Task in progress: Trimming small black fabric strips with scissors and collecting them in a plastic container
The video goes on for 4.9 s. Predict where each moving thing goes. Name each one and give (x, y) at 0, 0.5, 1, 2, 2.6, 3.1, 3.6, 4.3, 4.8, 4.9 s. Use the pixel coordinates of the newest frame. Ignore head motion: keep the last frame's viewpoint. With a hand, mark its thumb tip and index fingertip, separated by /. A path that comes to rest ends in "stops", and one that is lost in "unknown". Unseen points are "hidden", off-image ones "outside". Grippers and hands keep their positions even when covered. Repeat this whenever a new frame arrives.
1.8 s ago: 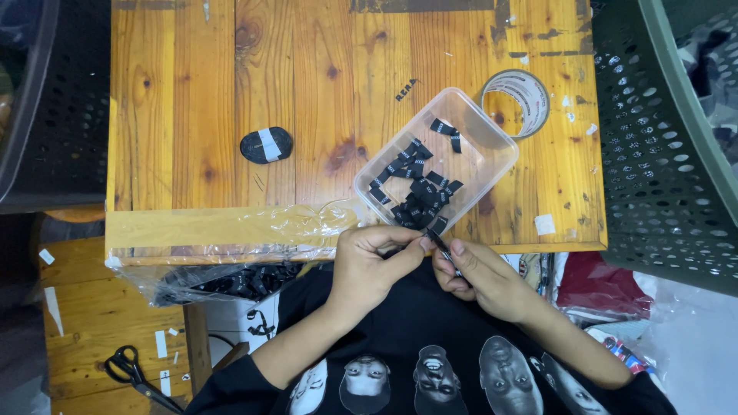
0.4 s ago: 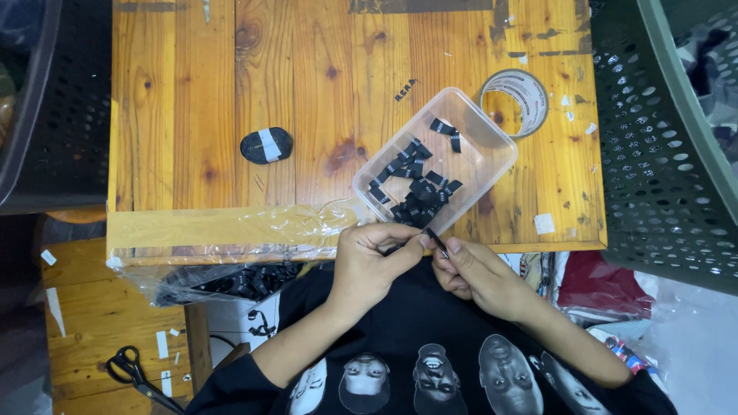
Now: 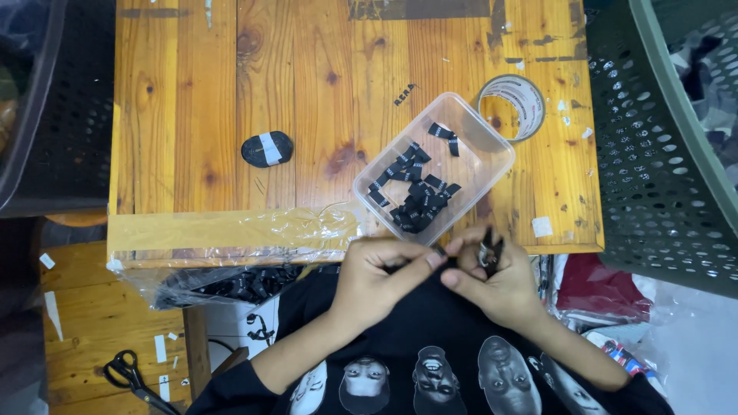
black thread snips: (489, 254) (534, 229) (520, 227) (449, 253) (448, 251) (447, 251) (447, 251) (483, 251) (513, 229) (510, 227)
long black fabric label strip: (431, 256) (455, 256) (444, 245) (431, 234) (431, 235) (429, 235) (430, 235) (437, 253) (445, 253) (443, 247)
left hand: (436, 255)/(441, 253) (449, 261)/(457, 254) (441, 248)/(445, 239) (434, 238)/(432, 228) (432, 240)/(432, 230) (432, 239)/(434, 229) (434, 242)/(436, 231) (439, 254)/(444, 247) (439, 260)/(444, 256) (434, 255)/(439, 250)
right hand: (440, 274)/(450, 243) (495, 230)/(491, 227) (488, 229)/(477, 224) (460, 239)/(441, 272) (457, 236)/(446, 275) (457, 237)/(449, 276) (457, 236)/(449, 275) (438, 254)/(440, 238) (475, 233)/(468, 230) (475, 233)/(471, 225)

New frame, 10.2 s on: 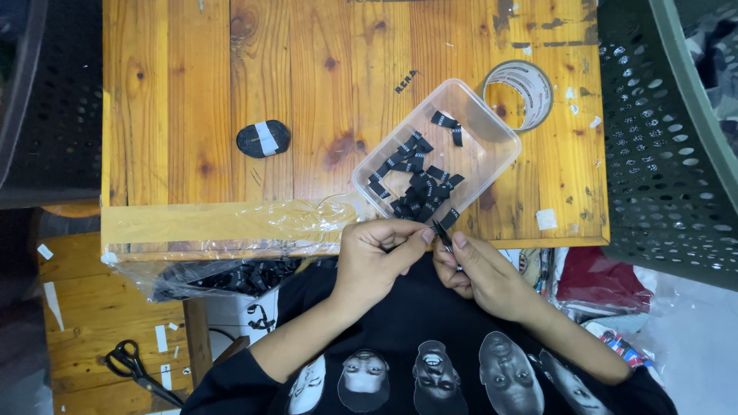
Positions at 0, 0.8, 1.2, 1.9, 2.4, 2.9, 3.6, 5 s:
black thread snips: (447, 244) (447, 243) (448, 244) (448, 245) (473, 246) (514, 235) (477, 237) (445, 246)
long black fabric label strip: (435, 228) (435, 229) (431, 230) (430, 231) (428, 236) (444, 249) (416, 226) (428, 229)
left hand: (430, 234)/(434, 228) (432, 233)/(436, 226) (432, 233)/(436, 227) (433, 234)/(437, 229) (427, 239)/(432, 234) (439, 252)/(446, 249) (418, 231)/(419, 222) (430, 232)/(434, 228)
right hand: (457, 231)/(447, 270) (458, 231)/(448, 268) (457, 230)/(449, 270) (457, 231)/(450, 272) (465, 238)/(450, 254) (468, 234)/(466, 227) (494, 231)/(448, 248) (455, 236)/(448, 276)

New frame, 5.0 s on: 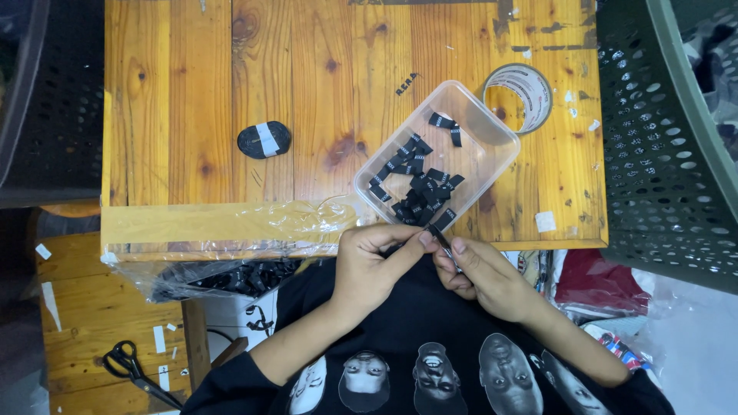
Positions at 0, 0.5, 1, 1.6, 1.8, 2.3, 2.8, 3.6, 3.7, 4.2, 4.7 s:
black thread snips: (445, 248) (445, 248) (445, 246) (445, 247) (446, 246) (491, 252) (533, 218) (447, 247) stops
long black fabric label strip: (429, 231) (429, 231) (429, 230) (427, 234) (422, 238) (430, 258) (447, 242) (417, 225) (419, 226) (430, 230) (429, 232)
left hand: (431, 233)/(435, 229) (431, 233)/(435, 229) (432, 235)/(436, 229) (432, 236)/(437, 232) (433, 237)/(437, 233) (441, 253)/(451, 254) (441, 250)/(446, 246) (416, 229)/(419, 220) (416, 230)/(418, 223) (427, 235)/(430, 227) (427, 236)/(430, 229)
right hand: (456, 237)/(448, 277) (456, 238)/(452, 275) (457, 237)/(450, 274) (455, 238)/(451, 277) (459, 238)/(450, 275) (442, 253)/(445, 247) (483, 222)/(482, 223) (463, 244)/(431, 269) (460, 244)/(432, 271) (457, 241)/(441, 276) (454, 241)/(444, 278)

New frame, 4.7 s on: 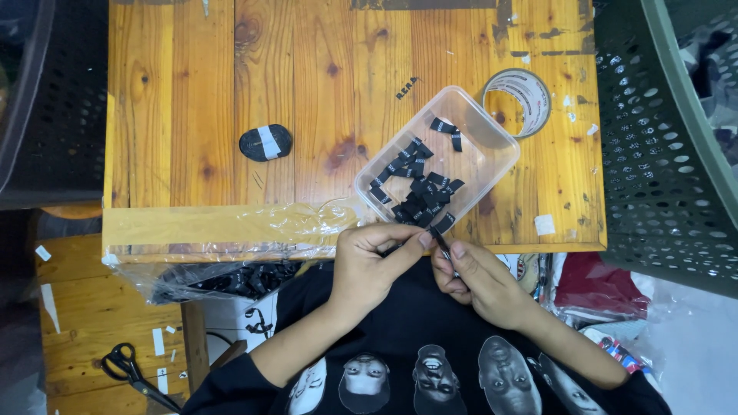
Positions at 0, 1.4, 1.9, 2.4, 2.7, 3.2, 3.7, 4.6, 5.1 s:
black thread snips: (445, 251) (487, 246) (552, 234) (525, 232) (471, 253) (455, 256) (448, 254) stops
long black fabric label strip: (429, 234) (430, 248) (456, 260) (448, 257) (437, 237) stops
left hand: (427, 238)/(431, 232) (431, 249)/(436, 246) (449, 269)/(451, 261) (453, 264)/(455, 254) (436, 245)/(435, 234) (431, 245)/(433, 233) (431, 245)/(436, 234) stops
right hand: (455, 243)/(444, 280) (457, 263)/(454, 246) (499, 234)/(495, 232) (484, 238)/(479, 232) (484, 244)/(449, 254) (469, 245)/(435, 274) (458, 243)/(446, 282) (455, 242)/(455, 282) (456, 243)/(454, 282)

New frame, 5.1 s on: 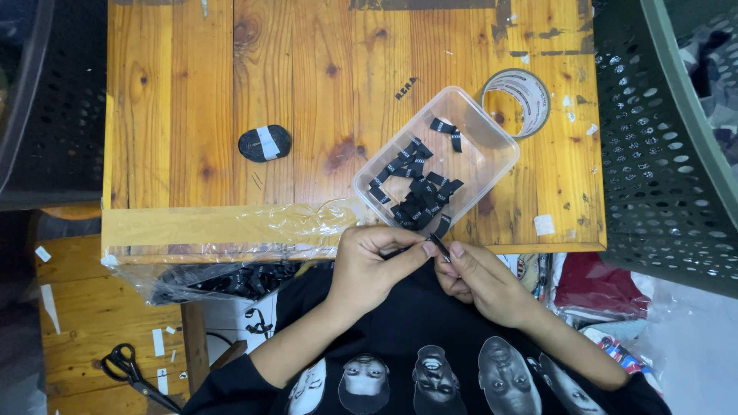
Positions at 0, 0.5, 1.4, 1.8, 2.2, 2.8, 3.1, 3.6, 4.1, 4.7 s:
black thread snips: (444, 251) (450, 250) (513, 200) (503, 197) (458, 243) (450, 243) (448, 242) stops
long black fabric label strip: (431, 240) (426, 242) (443, 231) (435, 217) (426, 216) (428, 220) (430, 222) (429, 224) (428, 226) (422, 231)
left hand: (430, 246)/(435, 240) (429, 246)/(434, 240) (432, 246)/(437, 243) (432, 230)/(435, 223) (424, 226)/(428, 219) (428, 226)/(430, 218) (426, 228)/(429, 219) (426, 228)/(431, 222) stops
right hand: (455, 243)/(453, 283) (463, 241)/(452, 275) (473, 207)/(468, 204) (505, 201)/(467, 202) (470, 232)/(452, 264) (462, 227)/(446, 267) (458, 226)/(447, 266) (458, 227)/(452, 267) stops

